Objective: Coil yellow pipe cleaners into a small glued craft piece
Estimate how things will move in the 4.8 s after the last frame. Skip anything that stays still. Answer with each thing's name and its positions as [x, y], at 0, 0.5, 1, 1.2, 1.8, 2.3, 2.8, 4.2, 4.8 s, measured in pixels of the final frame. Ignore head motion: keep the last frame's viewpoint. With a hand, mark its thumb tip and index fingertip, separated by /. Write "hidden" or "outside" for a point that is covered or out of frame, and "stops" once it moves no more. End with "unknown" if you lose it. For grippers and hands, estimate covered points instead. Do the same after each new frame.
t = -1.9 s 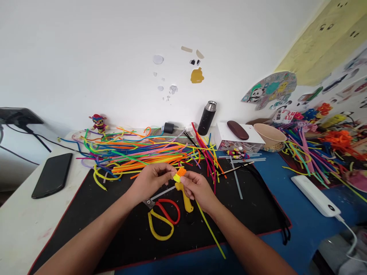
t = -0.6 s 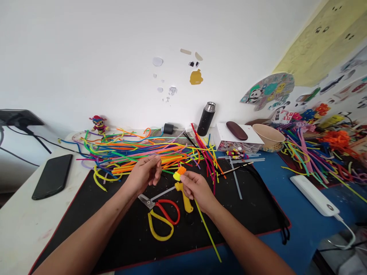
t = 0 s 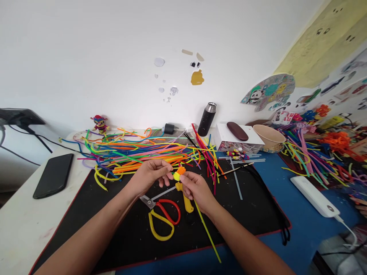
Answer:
left hand: [176, 168]/[171, 173] [169, 161]/[164, 167] [171, 161]/[159, 174] [174, 165]/[169, 170] [178, 178]/[178, 172] [177, 177]/[177, 173] [177, 178]/[176, 177] [179, 176]/[175, 173] [177, 173]/[172, 168]

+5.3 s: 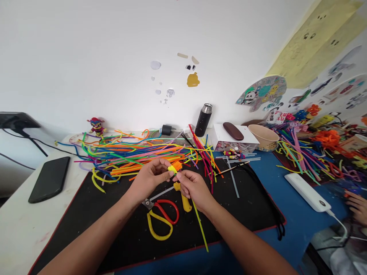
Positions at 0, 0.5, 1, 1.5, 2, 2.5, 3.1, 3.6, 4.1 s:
left hand: [176, 172]/[171, 169] [176, 176]/[171, 170] [176, 172]/[173, 172] [178, 171]/[176, 174] [177, 175]/[178, 170] [178, 175]/[176, 171] stops
right hand: [177, 173]/[175, 181] [177, 174]/[176, 184] [178, 174]/[177, 180] [179, 174]/[182, 180] [179, 173]/[184, 178] [179, 173]/[181, 180] [179, 173]/[177, 180] stops

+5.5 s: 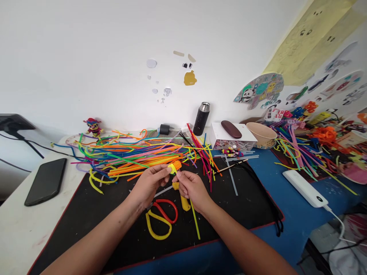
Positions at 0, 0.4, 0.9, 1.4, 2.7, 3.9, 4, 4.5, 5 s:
left hand: [174, 168]/[171, 175] [174, 169]/[171, 178] [173, 170]/[173, 178] [174, 172]/[172, 180] [178, 177]/[175, 172] [173, 172]/[170, 169] [173, 172]/[170, 169] [176, 171]/[172, 169] [176, 172]/[174, 172]
right hand: [178, 171]/[175, 182] [178, 173]/[176, 182] [177, 173]/[179, 181] [177, 174]/[174, 175] [178, 173]/[177, 180] [177, 175]/[174, 183] [177, 175]/[174, 183] [177, 175]/[175, 183] [177, 176]/[177, 184]

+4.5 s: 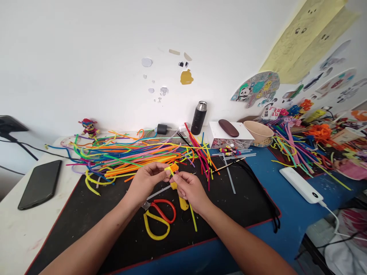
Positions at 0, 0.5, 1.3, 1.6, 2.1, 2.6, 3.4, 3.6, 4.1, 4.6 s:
left hand: [173, 171]/[170, 169] [173, 172]/[171, 172] [172, 171]/[170, 172] [172, 171]/[170, 174] [173, 173]/[172, 178] [176, 173]/[175, 183] [179, 182]/[173, 178] [178, 178]/[172, 177] [175, 173]/[170, 174] [174, 172]/[170, 173]
right hand: [174, 175]/[172, 183] [174, 175]/[174, 184] [176, 175]/[177, 182] [175, 176]/[177, 182] [175, 177]/[176, 179] [176, 174]/[174, 175] [175, 174]/[178, 179] [176, 174]/[175, 178] [176, 175]/[177, 182] [176, 175]/[177, 182]

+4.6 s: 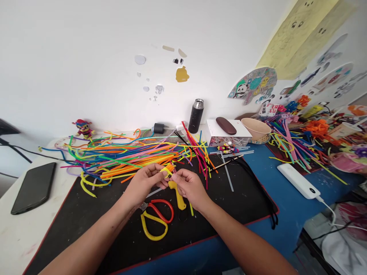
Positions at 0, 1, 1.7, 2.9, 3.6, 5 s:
orange and yellow coiled pipe cleaner craft piece: [167, 170] [165, 168] [164, 168] [168, 171] [171, 176] [173, 174]
left hand: [170, 172]/[166, 173] [168, 169]/[164, 171] [169, 170]/[164, 170] [170, 172]/[166, 176] [172, 176]/[170, 181] [174, 172]/[169, 176]

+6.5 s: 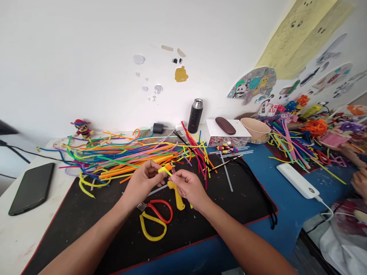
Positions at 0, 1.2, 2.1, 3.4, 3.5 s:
orange and yellow coiled pipe cleaner craft piece: [165, 169] [166, 170] [170, 176] stops
left hand: [169, 173]/[160, 172] [169, 172]/[161, 171] [170, 176]/[167, 182] [179, 183]/[171, 178] [179, 182]/[171, 178]

